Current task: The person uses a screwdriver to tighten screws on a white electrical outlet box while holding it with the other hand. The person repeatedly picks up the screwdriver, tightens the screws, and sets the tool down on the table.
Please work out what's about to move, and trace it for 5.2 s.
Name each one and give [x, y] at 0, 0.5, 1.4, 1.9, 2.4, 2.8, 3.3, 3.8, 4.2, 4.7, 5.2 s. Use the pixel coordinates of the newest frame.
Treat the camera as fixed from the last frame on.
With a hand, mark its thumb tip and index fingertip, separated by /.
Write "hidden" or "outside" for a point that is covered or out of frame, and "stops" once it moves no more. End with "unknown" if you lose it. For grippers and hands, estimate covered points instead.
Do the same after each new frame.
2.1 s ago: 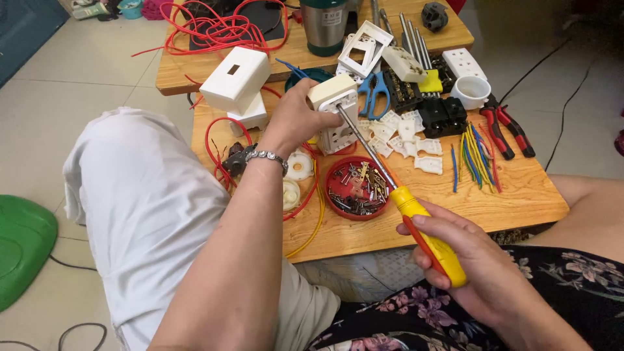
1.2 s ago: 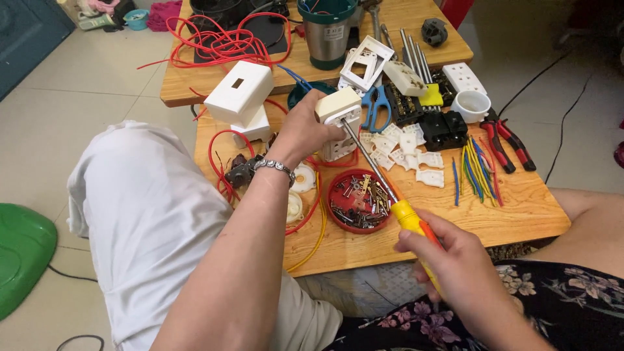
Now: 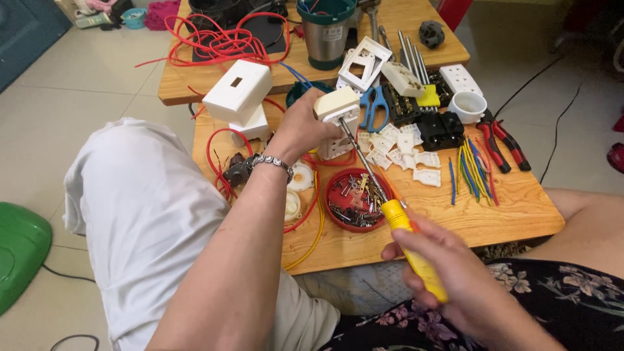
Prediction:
yellow and red screwdriver: [395, 213] [398, 214] [406, 210] [407, 208] [401, 213] [404, 209] [406, 208] [403, 206] [398, 207] [400, 209] [405, 205]
left hand: [337, 138]/[330, 106] [339, 137]/[333, 107] [338, 136]/[331, 106] [337, 135]/[331, 104] [337, 139]/[329, 107] [344, 131]/[330, 93] [341, 123]/[334, 93] [340, 119]/[334, 91] [338, 118]/[333, 92] stops
right hand: [402, 233]/[388, 213] [418, 230]/[403, 245] [404, 245]/[417, 196] [408, 242]/[413, 197] [398, 237]/[410, 201] [417, 223]/[401, 218] [418, 226]/[403, 218] [422, 224]/[401, 214] [422, 229]/[393, 226] [417, 225]/[395, 230] [407, 233]/[410, 210]

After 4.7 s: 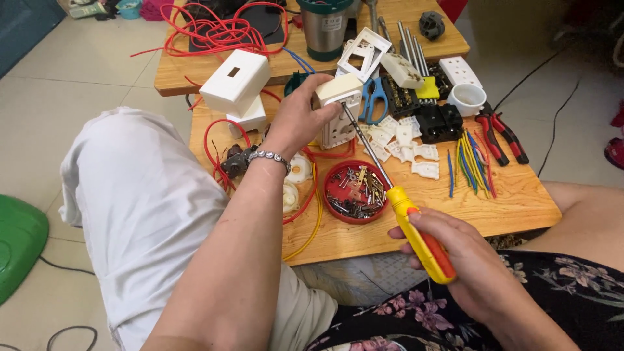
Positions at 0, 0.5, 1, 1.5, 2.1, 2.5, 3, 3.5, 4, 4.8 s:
right hand: [416, 215]/[394, 220] [406, 223]/[409, 200] [425, 204]/[385, 212] [409, 215]/[397, 204] [419, 205]/[390, 215] [409, 214]/[392, 209] [416, 205]/[394, 208] [433, 205]/[403, 205] [431, 208]/[405, 216] [411, 224]/[406, 202]

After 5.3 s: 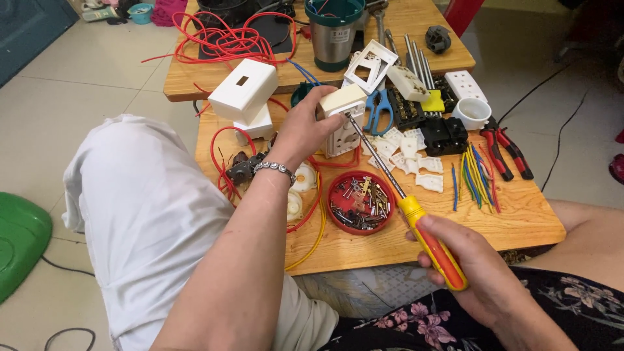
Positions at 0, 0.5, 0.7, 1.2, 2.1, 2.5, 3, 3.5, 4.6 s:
right hand: [427, 218]/[408, 227] [429, 217]/[401, 225] [417, 225]/[405, 221] [434, 214]/[400, 219] [425, 220]/[396, 225] [424, 223]/[400, 233] [420, 232]/[405, 222] [421, 229]/[408, 213] [415, 240]/[409, 210]

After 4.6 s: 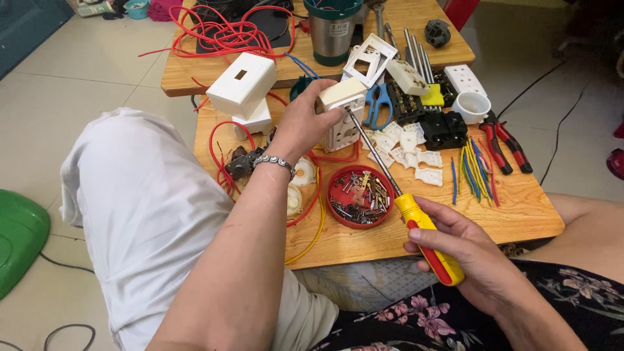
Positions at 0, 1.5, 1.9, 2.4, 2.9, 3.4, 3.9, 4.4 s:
yellow and red screwdriver: [408, 206] [416, 205] [418, 205] stops
left hand: [339, 115]/[334, 86] [343, 122]/[336, 106] stops
right hand: [415, 233]/[409, 204] [443, 216]/[418, 221] [438, 214]/[416, 221] [431, 224]/[417, 211] [435, 213]/[412, 215] [448, 212]/[419, 218] [438, 213]/[418, 217] [434, 223]/[422, 206]

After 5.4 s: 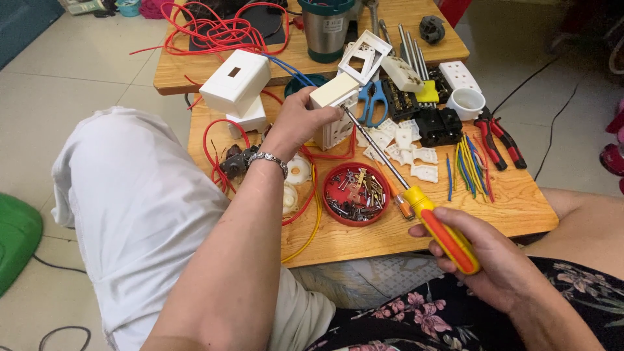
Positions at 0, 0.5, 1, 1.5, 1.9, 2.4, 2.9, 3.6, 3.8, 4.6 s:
right hand: [443, 207]/[422, 215] [430, 217]/[419, 203] [452, 196]/[424, 210] [444, 205]/[417, 208] [447, 203]/[420, 210] [427, 219]/[413, 209] [445, 203]/[419, 211] [447, 208]/[423, 208] [448, 209]/[425, 211] [448, 203]/[420, 215]

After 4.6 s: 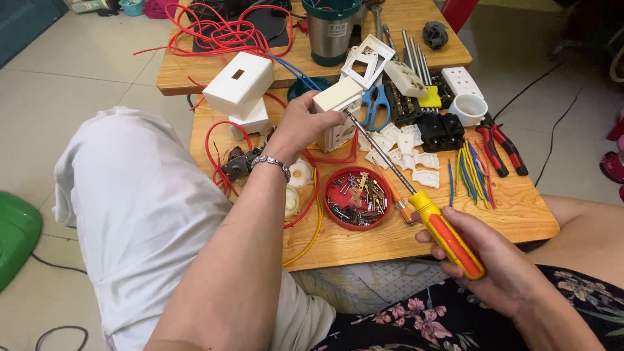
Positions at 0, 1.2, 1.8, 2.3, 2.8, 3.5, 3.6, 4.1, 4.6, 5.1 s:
right hand: [451, 208]/[423, 220] [438, 227]/[425, 210] [436, 222]/[412, 226] [447, 221]/[411, 226] [436, 226]/[418, 216] [440, 218]/[408, 224] [432, 225]/[418, 221] [443, 217]/[425, 214] [449, 209]/[423, 220] [438, 220]/[424, 213]

